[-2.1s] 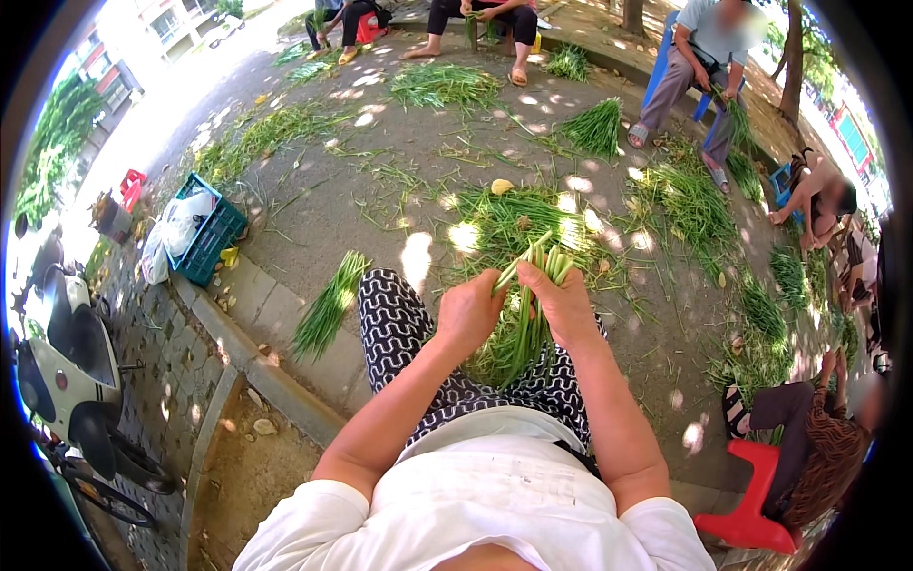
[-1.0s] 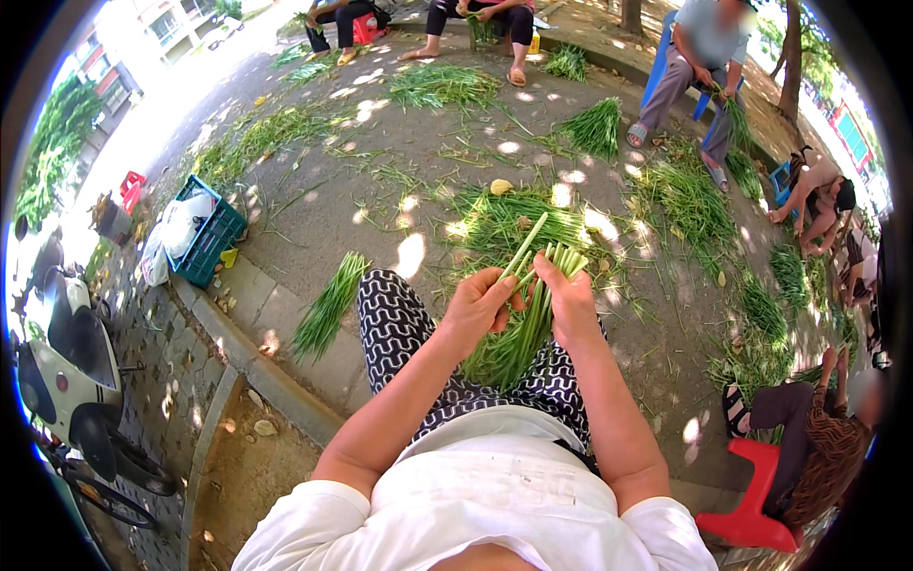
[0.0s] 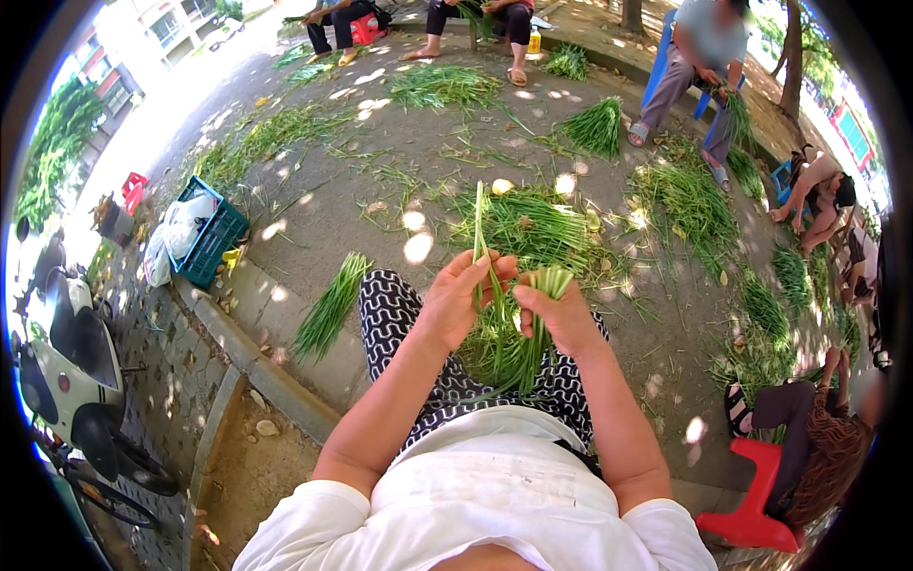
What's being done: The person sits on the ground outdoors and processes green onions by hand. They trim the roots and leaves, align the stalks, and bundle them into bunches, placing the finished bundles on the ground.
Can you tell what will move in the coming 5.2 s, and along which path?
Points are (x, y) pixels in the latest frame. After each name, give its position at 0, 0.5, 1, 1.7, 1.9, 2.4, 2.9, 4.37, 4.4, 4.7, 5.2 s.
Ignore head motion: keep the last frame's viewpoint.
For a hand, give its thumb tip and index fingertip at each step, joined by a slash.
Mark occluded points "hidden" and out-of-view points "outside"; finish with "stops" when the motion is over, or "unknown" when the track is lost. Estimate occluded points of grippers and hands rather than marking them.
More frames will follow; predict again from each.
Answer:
bunch of green onions: (536, 321) (534, 328) (523, 329) (520, 331) (520, 331) (519, 331) (517, 335) (529, 330) (531, 330) (533, 325) (549, 324)
single green onion stalk: (478, 250) (459, 246) (467, 253) (468, 253) (468, 253) (465, 254) (462, 266) (470, 257) (467, 257) (500, 281) (503, 282)
left hand: (485, 259)/(496, 255) (466, 252)/(479, 247) (479, 254)/(486, 257) (473, 260)/(488, 257) (475, 258)/(490, 257) (470, 259)/(485, 259) (467, 266)/(464, 282) (486, 268)/(500, 269) (482, 267)/(496, 268) (507, 292)/(514, 293) (510, 295)/(520, 301)
right hand: (518, 290)/(520, 293) (508, 301)/(519, 319) (502, 312)/(517, 316) (501, 315)/(515, 322) (503, 315)/(515, 320) (501, 316)/(513, 320) (499, 320)/(512, 323) (504, 304)/(506, 315) (506, 301)/(508, 311) (526, 276)/(522, 279) (551, 274)/(550, 271)

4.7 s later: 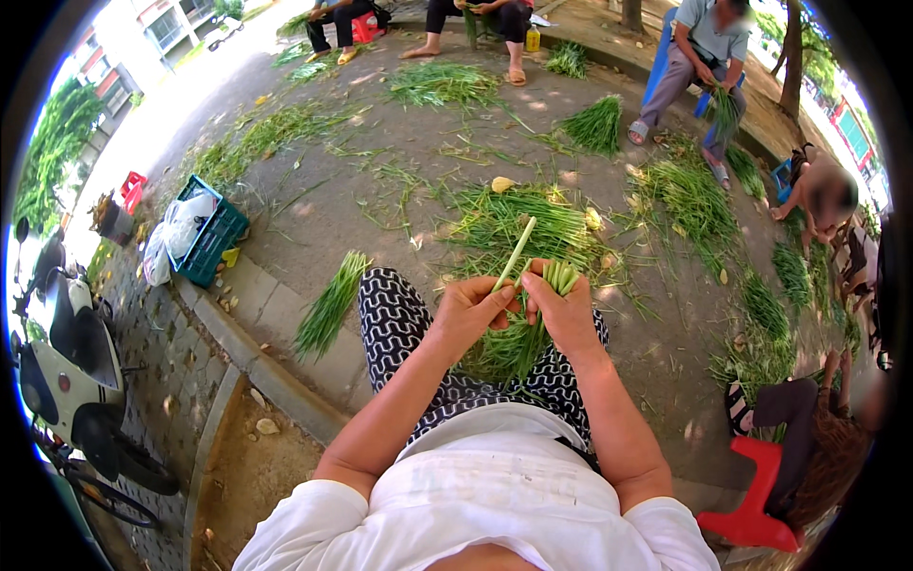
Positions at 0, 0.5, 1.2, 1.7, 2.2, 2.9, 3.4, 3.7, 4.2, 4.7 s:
bunch of green onions: (535, 323) (551, 322) (551, 321) (544, 327) (541, 330) (555, 331) (550, 326) (551, 326) (582, 304) (550, 317)
single green onion stalk: (502, 278) (504, 280) (513, 286) (509, 281) (515, 287) (490, 271) (514, 289) (529, 302) (576, 280) (544, 293)
left hand: (509, 290)/(516, 291) (511, 292)/(522, 299) (520, 299)/(527, 306) (516, 292)/(525, 296) (526, 298)/(534, 306) (493, 274)/(525, 286) (522, 303)/(524, 316) (528, 320)/(519, 328) (488, 306)/(489, 308) (527, 308)/(519, 267)
right hand: (528, 274)/(524, 277) (553, 271)/(552, 269) (550, 278)/(547, 266) (542, 287)/(538, 285) (534, 281)/(528, 287) (563, 274)/(561, 271) (551, 269)/(551, 267) (548, 268)/(548, 266) (643, 236)/(637, 241) (564, 258)/(560, 262)

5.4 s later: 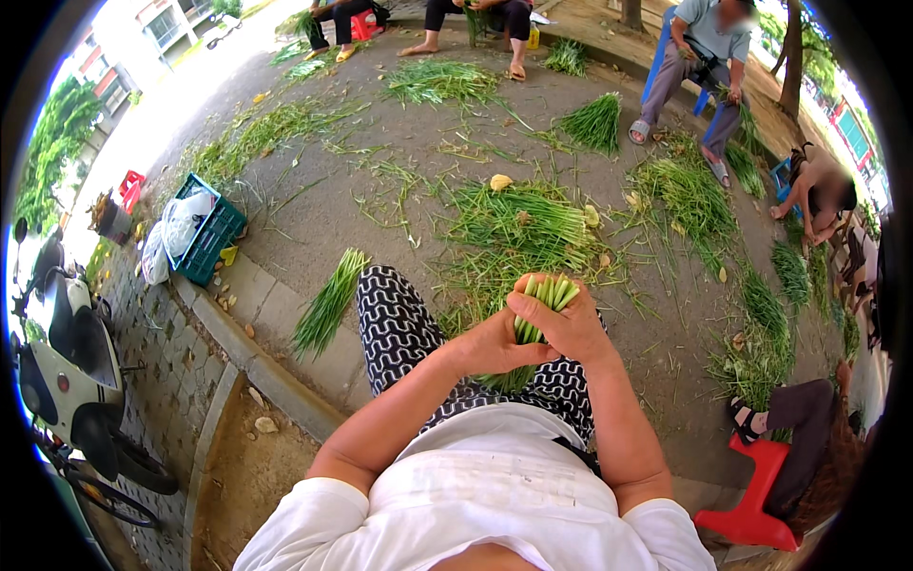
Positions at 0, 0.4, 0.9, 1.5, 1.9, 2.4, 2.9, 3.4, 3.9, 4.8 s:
bunch of green onions: (531, 323) (533, 323) (527, 330) (428, 295) (405, 346) (396, 356) (405, 354) (403, 352) (405, 348) (398, 352)
left hand: (550, 352)/(555, 336) (557, 342)/(558, 346) (556, 340)/(554, 350) (340, 237)/(353, 241) (306, 333)/(315, 335) (300, 355)/(310, 355) (324, 363)/(333, 362) (328, 358)/(337, 359) (331, 351)/(340, 353) (327, 346)/(338, 345)
right hand: (515, 298)/(518, 300) (526, 296)/(532, 261) (542, 301)/(553, 249) (607, 274)/(607, 254) (535, 322)/(536, 312) (516, 345)/(514, 348) (505, 363)/(506, 363) (444, 340)/(447, 339) (451, 359)/(455, 364) (450, 347)/(451, 356)

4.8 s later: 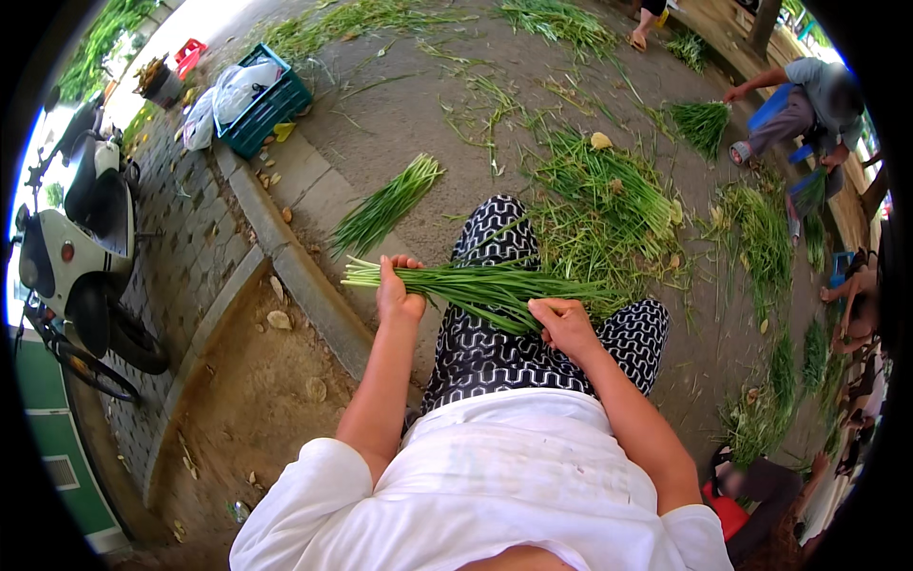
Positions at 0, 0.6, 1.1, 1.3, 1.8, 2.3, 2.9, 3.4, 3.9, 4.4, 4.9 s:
bunch of green onions: (468, 287) (491, 287) (442, 271) (410, 254) (424, 263) (446, 272) (395, 237) (415, 228) (442, 236) (445, 238) (452, 221)
left hand: (382, 256)/(396, 258) (425, 236)/(441, 241) (349, 213)/(363, 215) (300, 216)/(312, 215) (300, 204)/(312, 202) (347, 186)/(365, 187) (256, 192)/(266, 194) (266, 184)/(273, 186) (289, 177)/(298, 176) (294, 176)/(304, 174) (328, 159)/(343, 159)
right hand: (532, 303)/(527, 311) (601, 262)/(582, 262) (507, 322)/(512, 339) (564, 316)/(569, 322) (612, 257)/(599, 245) (591, 250)/(582, 256) (699, 278)/(688, 284) (596, 283)/(582, 278) (569, 296)/(567, 276) (570, 303)/(565, 302) (579, 286)/(579, 278)

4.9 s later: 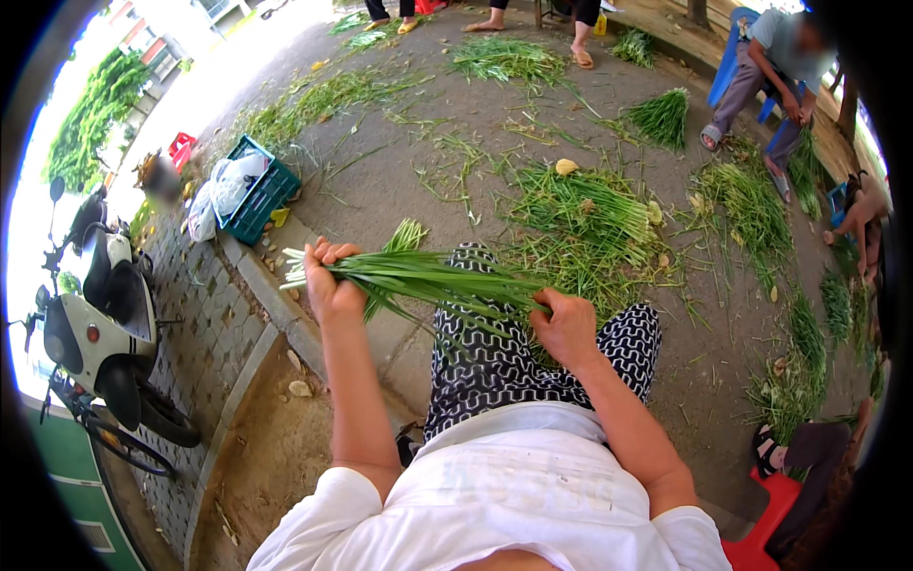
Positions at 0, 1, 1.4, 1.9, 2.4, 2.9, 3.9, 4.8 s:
bunch of green onions: (411, 276) (478, 343) (431, 355) (422, 360) (416, 361) stops
left hand: (306, 242)/(317, 240) (447, 348)/(444, 358) (343, 315)/(351, 334) (319, 325)/(331, 340) (319, 327)/(332, 339) (324, 330)/(336, 342) stops
right hand: (538, 308)/(537, 301) (580, 320)/(589, 306) (587, 322)/(588, 325) (570, 331)/(569, 331) (542, 358)/(548, 363) (519, 375)/(519, 375) (498, 358)/(497, 357) (488, 360)/(494, 352)

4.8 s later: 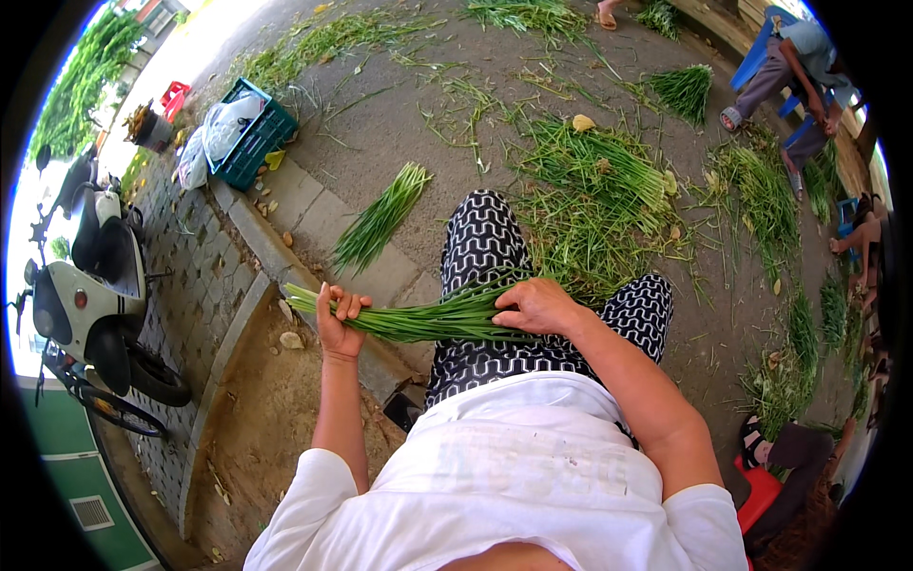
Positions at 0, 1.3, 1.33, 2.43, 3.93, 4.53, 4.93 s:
bunch of green onions: (417, 320) (417, 319) (416, 319) (540, 251) (462, 290) (452, 291) (447, 293)
left hand: (325, 284)/(337, 294) (323, 281)/(335, 292) (319, 277)/(331, 287) (438, 199)/(457, 217) (315, 234)/(331, 245) (341, 244)/(353, 255) (335, 253)/(348, 264)
right hand: (500, 320)/(505, 311) (504, 302)/(505, 316) (506, 300)/(505, 312) (553, 238)/(537, 232) (535, 286)/(526, 281) (545, 283)/(541, 261) (571, 293)/(571, 276)

